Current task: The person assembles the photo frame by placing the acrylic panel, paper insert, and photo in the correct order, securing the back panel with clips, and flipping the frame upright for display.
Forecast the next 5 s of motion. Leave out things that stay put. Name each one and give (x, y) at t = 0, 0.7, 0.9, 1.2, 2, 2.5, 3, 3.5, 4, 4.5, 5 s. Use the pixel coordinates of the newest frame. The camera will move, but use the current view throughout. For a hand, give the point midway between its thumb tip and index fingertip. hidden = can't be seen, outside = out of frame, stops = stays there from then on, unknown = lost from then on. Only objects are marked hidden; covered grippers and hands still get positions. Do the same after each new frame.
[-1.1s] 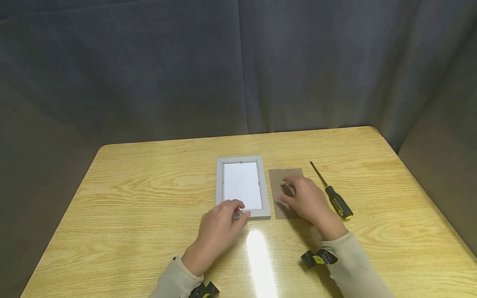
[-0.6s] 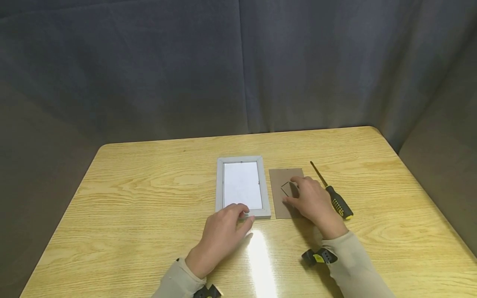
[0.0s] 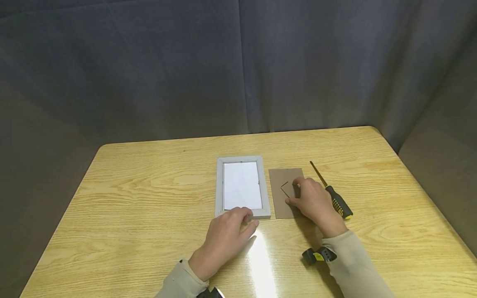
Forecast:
brown cardboard back panel with stand: (288, 193) (288, 193) (288, 193) (289, 192) (286, 187) (281, 185) (277, 184) (266, 187) (259, 186) (246, 186) (240, 186)
left hand: (255, 216) (256, 219) (256, 218) (255, 217) (254, 214) (250, 210) (242, 202) (235, 197) (228, 193) (224, 191) (220, 191)
right hand: (289, 190) (290, 188) (291, 188) (292, 187) (289, 181) (284, 180) (279, 181) (271, 183) (262, 181) (250, 182) (245, 182)

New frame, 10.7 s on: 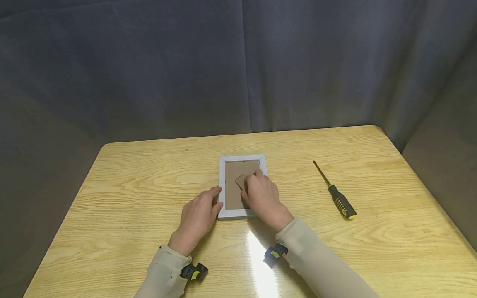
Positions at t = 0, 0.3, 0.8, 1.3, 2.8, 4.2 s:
left hand: (224, 194) (224, 194) (224, 194) (224, 194) (224, 192) (240, 196)
right hand: (246, 189) (246, 189) (246, 188) (244, 186) (249, 184) (295, 171)

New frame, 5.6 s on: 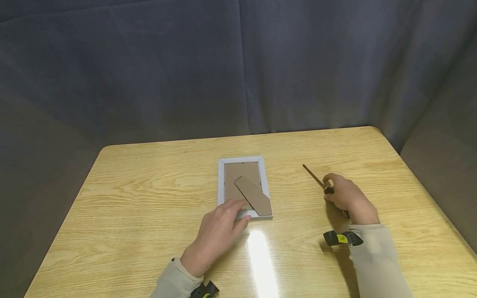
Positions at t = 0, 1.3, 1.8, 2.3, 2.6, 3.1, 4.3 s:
black and yellow screwdriver: (329, 191) (303, 174) (284, 179) (274, 181) (269, 183) (267, 182) (264, 183)
left hand: (250, 207) (243, 201) (233, 195) (226, 194) (225, 195) stops
right hand: (320, 187) (296, 170) (277, 172) (268, 174) (265, 177) (261, 177) (260, 179)

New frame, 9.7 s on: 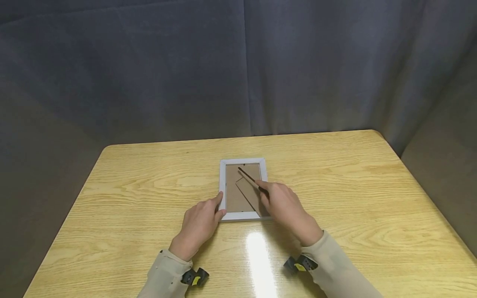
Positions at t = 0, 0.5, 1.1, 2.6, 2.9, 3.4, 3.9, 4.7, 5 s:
black and yellow screwdriver: (263, 190) (261, 191) (250, 196) (250, 198) stops
right hand: (258, 185) (256, 187) (248, 193) (248, 196) stops

